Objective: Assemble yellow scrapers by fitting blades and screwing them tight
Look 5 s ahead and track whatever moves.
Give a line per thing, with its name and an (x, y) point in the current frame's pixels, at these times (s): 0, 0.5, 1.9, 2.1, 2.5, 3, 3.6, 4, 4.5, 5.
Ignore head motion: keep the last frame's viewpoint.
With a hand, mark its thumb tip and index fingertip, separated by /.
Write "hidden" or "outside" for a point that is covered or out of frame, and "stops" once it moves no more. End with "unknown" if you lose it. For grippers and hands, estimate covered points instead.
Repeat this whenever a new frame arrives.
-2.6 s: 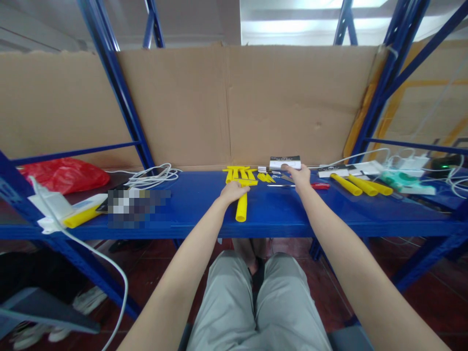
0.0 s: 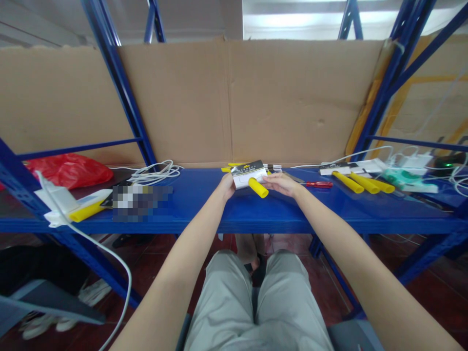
yellow scraper: (253, 184) (262, 191) (272, 191) (271, 190) (269, 189) (272, 191) (274, 188) (274, 184) (272, 187) (272, 190)
black and white card sleeve: (249, 175) (251, 171) (253, 172) (250, 171) (248, 171) (248, 173) (252, 172) (257, 167) (255, 167) (255, 170)
left hand: (242, 168)/(244, 167) (242, 167)/(248, 165) (251, 177)/(249, 173) (248, 176)/(246, 171) (244, 174)/(242, 169) (241, 176)/(239, 167) (244, 174)/(245, 169) (254, 184)/(255, 168) (250, 184)/(253, 169) (249, 184)/(252, 170)
right hand: (259, 179)/(258, 176) (261, 175)/(260, 173) (264, 171)/(263, 171) (262, 173)/(260, 169) (259, 182)/(261, 178) (261, 191)/(254, 176) (263, 183)/(256, 171) (264, 177)/(260, 165) (262, 181)/(258, 171) (260, 183)/(255, 175)

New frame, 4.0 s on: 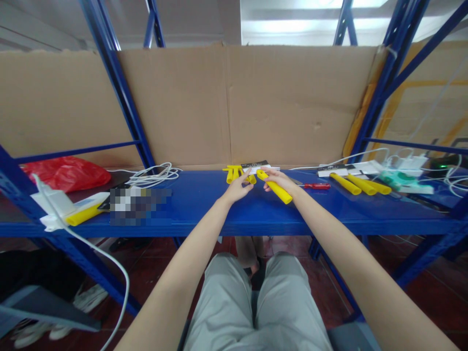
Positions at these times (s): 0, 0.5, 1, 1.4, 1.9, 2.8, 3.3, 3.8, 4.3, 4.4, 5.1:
yellow scraper: (273, 186) (271, 189) (271, 192) (271, 192) (270, 189) (358, 177) (354, 178) (351, 178) stops
black and white card sleeve: (256, 169) (253, 170) (254, 172) (254, 173) (252, 171) (340, 161) (337, 165) stops
left hand: (253, 186)/(254, 170) (249, 186)/(252, 171) (248, 186)/(251, 172) (248, 185)/(251, 172) (248, 185)/(249, 167) (255, 195)/(261, 178) (258, 199)/(265, 182) (259, 199)/(267, 183) (259, 199)/(267, 183) (259, 199)/(266, 183) (258, 195)/(266, 190)
right hand: (263, 179)/(259, 167) (260, 183)/(257, 173) (259, 185)/(254, 177) (261, 186)/(253, 173) (262, 184)/(255, 170) (343, 168)/(343, 161) unknown

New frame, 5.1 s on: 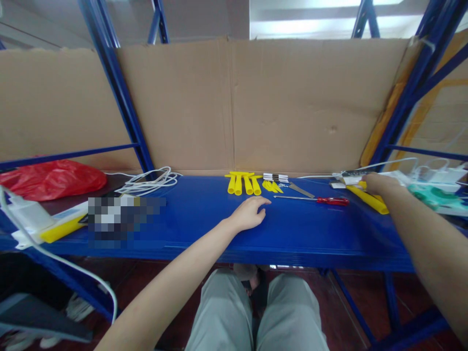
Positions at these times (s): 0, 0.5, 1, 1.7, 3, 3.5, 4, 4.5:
yellow scraper: (371, 191) (382, 197) stops
yellow T-shaped scraper handle: (232, 183) (232, 183) (232, 183) (228, 183) (216, 172) (216, 167) (235, 180) (243, 193)
left hand: (263, 209)/(272, 204) (250, 196)/(258, 197) (235, 199)/(234, 188) (233, 195)/(229, 184) (217, 170)/(219, 174) (215, 167)/(218, 172) (225, 178)/(226, 183) (238, 197)/(233, 188)
right hand: (363, 185)/(360, 182) (337, 171)/(333, 168) (323, 186)/(318, 184) (322, 186)/(317, 184) (321, 187)/(315, 185) stops

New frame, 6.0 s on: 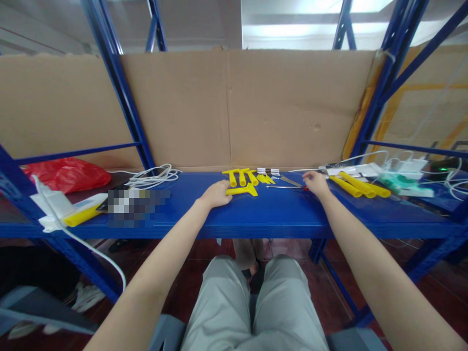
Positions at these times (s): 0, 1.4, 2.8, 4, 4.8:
yellow T-shaped scraper handle: (240, 191) (229, 195) stops
left hand: (229, 195)/(231, 190) (249, 194)/(252, 187) stops
right hand: (306, 178)/(300, 177) (307, 185)/(302, 186) (260, 185)/(257, 181) (294, 181)/(298, 181) (297, 182)/(297, 179)

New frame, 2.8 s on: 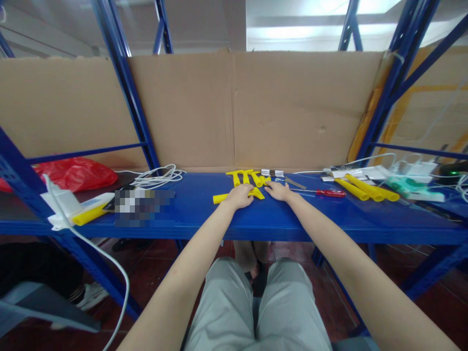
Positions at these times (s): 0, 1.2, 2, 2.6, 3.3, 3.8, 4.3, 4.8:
metal scraper blade: (295, 183) (293, 183) (295, 182) (267, 188) stops
right hand: (264, 186)/(262, 182) (299, 183)/(302, 183) (302, 184)/(302, 181) (268, 191)/(273, 191) (267, 193)/(267, 195) (267, 196)/(267, 194) (266, 193)/(271, 191) (264, 194)/(272, 196)

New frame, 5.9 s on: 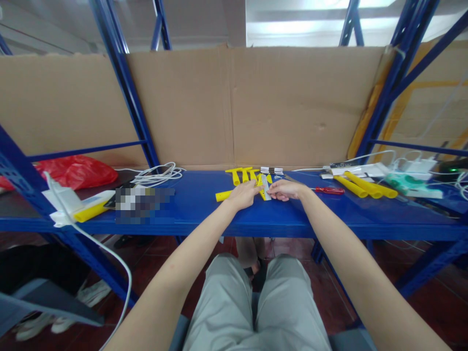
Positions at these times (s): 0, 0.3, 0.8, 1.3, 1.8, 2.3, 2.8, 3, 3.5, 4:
left hand: (256, 191)/(265, 186) (257, 193)/(269, 188) (256, 192)/(268, 187) (259, 194)/(266, 193) stops
right hand: (264, 193)/(271, 193) (264, 179)/(270, 182) (264, 177)/(269, 182) (284, 176)/(282, 178) (276, 182)/(271, 181) (272, 183)/(268, 186) (270, 185)/(269, 188) (271, 185)/(271, 188) (274, 182)/(272, 182) (281, 179)/(278, 174)

